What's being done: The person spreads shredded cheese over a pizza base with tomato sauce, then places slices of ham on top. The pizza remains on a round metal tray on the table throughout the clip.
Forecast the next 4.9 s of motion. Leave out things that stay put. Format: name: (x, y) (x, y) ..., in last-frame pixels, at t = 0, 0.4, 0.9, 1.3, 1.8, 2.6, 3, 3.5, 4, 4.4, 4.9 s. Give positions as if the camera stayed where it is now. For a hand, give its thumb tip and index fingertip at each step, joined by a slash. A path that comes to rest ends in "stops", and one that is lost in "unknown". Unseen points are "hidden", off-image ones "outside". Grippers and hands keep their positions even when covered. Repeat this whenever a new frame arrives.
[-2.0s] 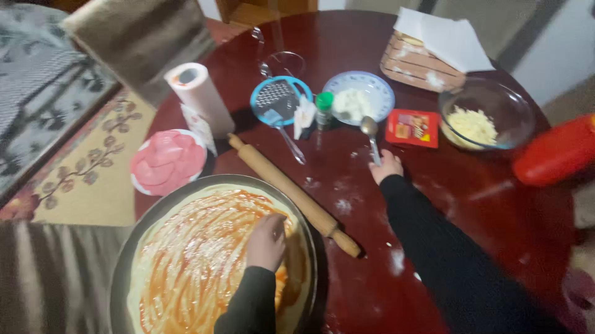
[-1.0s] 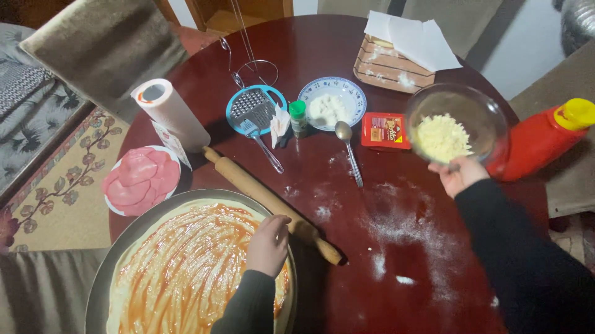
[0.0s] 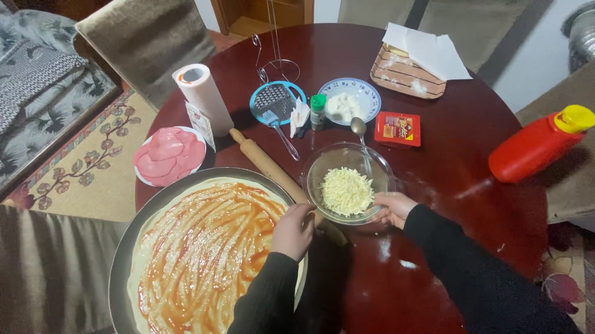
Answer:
shredded cheese: (347, 191) (341, 193) (342, 192) (356, 181) (242, 234) (197, 264) (191, 269) (197, 269) (199, 253) (201, 253) (175, 244)
left hand: (312, 218)/(316, 210) (325, 216)/(328, 209) (321, 209)/(324, 205) (309, 206)/(312, 202) (203, 224)/(236, 221) (195, 244)/(204, 240) (186, 252)/(193, 246) (182, 262)/(190, 258) (188, 252)/(193, 237) (201, 245)/(201, 223) (168, 249)/(164, 228)
right hand: (372, 202)/(372, 199) (351, 193)/(346, 182) (349, 194)/(343, 187) (357, 180)/(360, 168) (242, 233)/(243, 212) (208, 236)/(205, 220) (249, 226)/(242, 217) (260, 196)/(256, 190) (218, 232)/(214, 221) (186, 245)/(190, 241) (228, 194)/(220, 188)

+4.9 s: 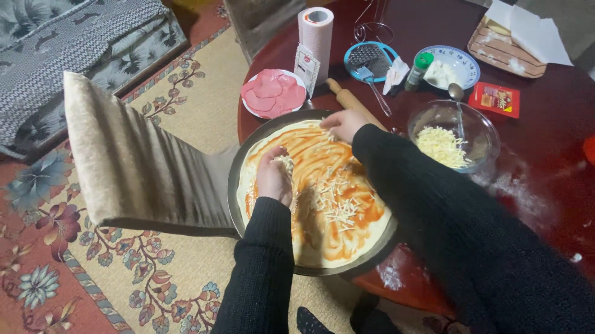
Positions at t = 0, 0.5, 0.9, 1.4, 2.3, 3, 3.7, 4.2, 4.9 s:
shredded cheese: (284, 165) (287, 164) (343, 161) (340, 185) (422, 150) (429, 155) (335, 162) (286, 186) (275, 195)
left hand: (285, 165)/(282, 148) (284, 168)/(281, 150) (336, 164)/(347, 132) (309, 195)/(329, 184) (379, 167)/(373, 160) (421, 144)/(416, 141) (321, 140)/(341, 140) (285, 168)/(287, 167) (272, 178)/(279, 176)
right hand: (330, 132)/(322, 126) (360, 122)/(358, 117) (340, 147)/(332, 153) (360, 173)/(356, 172) (418, 170)/(418, 139) (435, 153)/(438, 134) (335, 162)/(323, 146) (358, 173)/(346, 155) (321, 222)/(310, 216)

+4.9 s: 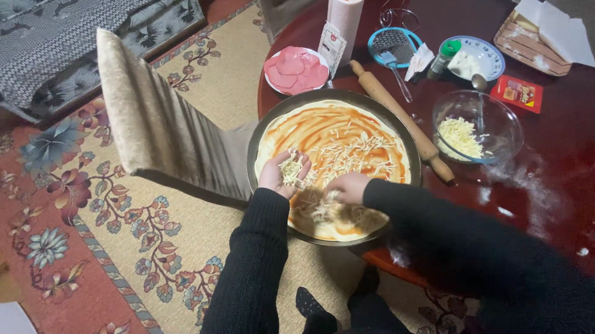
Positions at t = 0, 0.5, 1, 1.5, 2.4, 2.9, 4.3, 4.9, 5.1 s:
shredded cheese: (291, 170) (280, 169) (271, 164) (283, 139) (302, 122) (339, 170) (451, 145) (403, 106) (338, 125)
left hand: (292, 151)/(299, 150) (275, 152)/(283, 151) (265, 146)/(275, 145) (275, 125)/(278, 121) (278, 124)/(289, 106) (299, 108)/(301, 106) (331, 134)/(324, 114) (344, 96)/(356, 112) (320, 104)/(346, 114)
right hand: (333, 201)/(324, 195) (305, 195)/(301, 189) (300, 172)/(283, 166) (306, 124)/(303, 123) (310, 107)/(303, 103) (347, 113)/(339, 95) (454, 150)/(461, 138) (391, 116)/(396, 99) (333, 133)/(336, 119)

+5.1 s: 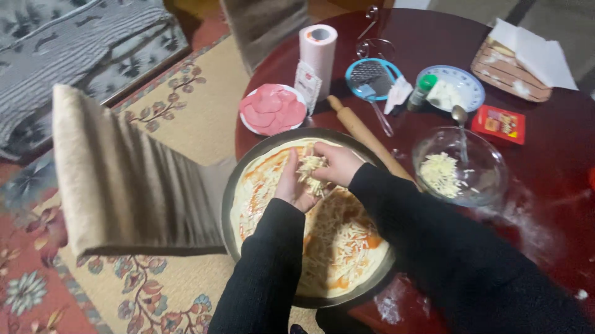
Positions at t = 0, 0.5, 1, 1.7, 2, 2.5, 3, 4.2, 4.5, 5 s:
shredded cheese: (312, 173) (282, 194) (276, 198) (259, 214) (258, 219) (254, 222) (267, 191) (306, 210) stops
left hand: (294, 149)/(323, 156) (282, 179)/(285, 176) (269, 192)/(274, 183) (253, 217)/(258, 201) (252, 225)/(256, 205) (251, 226)/(253, 209) (266, 196)/(265, 173) (256, 218)/(266, 208) (274, 203)/(290, 186) (323, 228)/(307, 218)
right hand: (311, 176)/(314, 161) (344, 149)/(342, 135) (353, 145)/(351, 139) (299, 140)/(294, 136) (308, 133)/(303, 131) (255, 171)/(252, 168) (269, 177)/(262, 188) (306, 176)/(302, 173) (322, 174)/(318, 168) (334, 224)/(323, 221)

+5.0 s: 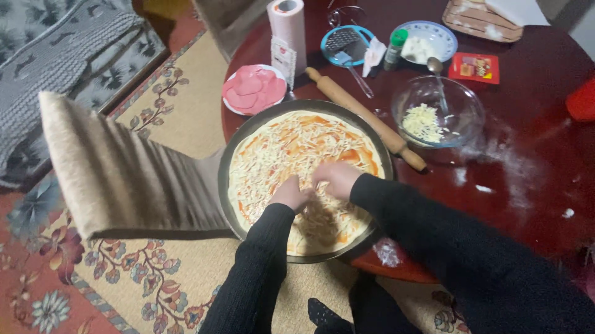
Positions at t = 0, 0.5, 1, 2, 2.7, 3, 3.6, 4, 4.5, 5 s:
shredded cheese: (302, 172) (410, 130) (402, 142) (405, 101) (364, 174) (332, 215) (358, 199) (356, 201) (297, 183) (297, 183)
left hand: (316, 193)/(302, 188) (358, 158)/(350, 149) (409, 151)/(404, 134) (335, 159)/(330, 149) (277, 195)/(275, 190) (265, 198)/(266, 194) (265, 200)/(267, 197) (269, 199)/(271, 198) (268, 201)/(272, 200) (267, 193)/(264, 190)
right hand: (327, 188)/(317, 187) (414, 119)/(411, 108) (391, 140)/(386, 129) (405, 102)/(398, 93) (358, 171)/(352, 162) (331, 220)/(325, 214) (360, 203)/(358, 199) (361, 207)/(359, 204) (301, 126)/(296, 121) (304, 152)/(300, 146)

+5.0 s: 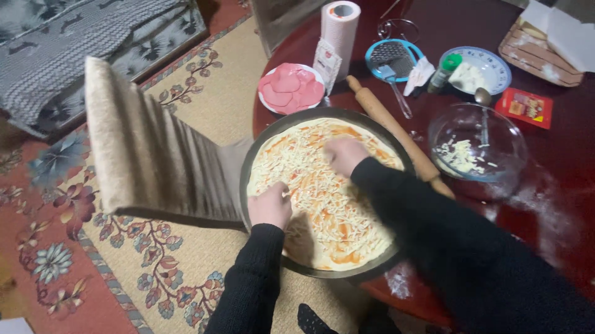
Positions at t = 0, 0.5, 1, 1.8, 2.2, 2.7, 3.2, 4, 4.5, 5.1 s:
clear glass bowl: (477, 142) (477, 142) (464, 144) (353, 140) (313, 148) (299, 144) (294, 142) (273, 125) (288, 124) (296, 136)
left hand: (289, 197)/(286, 193) (352, 189)/(345, 174) (417, 166)/(407, 169) (316, 175)/(292, 144) (284, 185)/(262, 155) (277, 183)/(252, 152) (272, 182)/(247, 155) (252, 171)/(222, 133) (243, 165)/(222, 126) (247, 171)/(235, 132)
right hand: (332, 161)/(329, 154) (462, 178)/(463, 184) (473, 175)/(474, 175) (366, 128)/(348, 117) (310, 170)/(287, 161) (291, 169)/(285, 164) (300, 140)/(291, 112) (331, 137)/(324, 123) (305, 164)/(304, 156) (280, 206)/(279, 198)

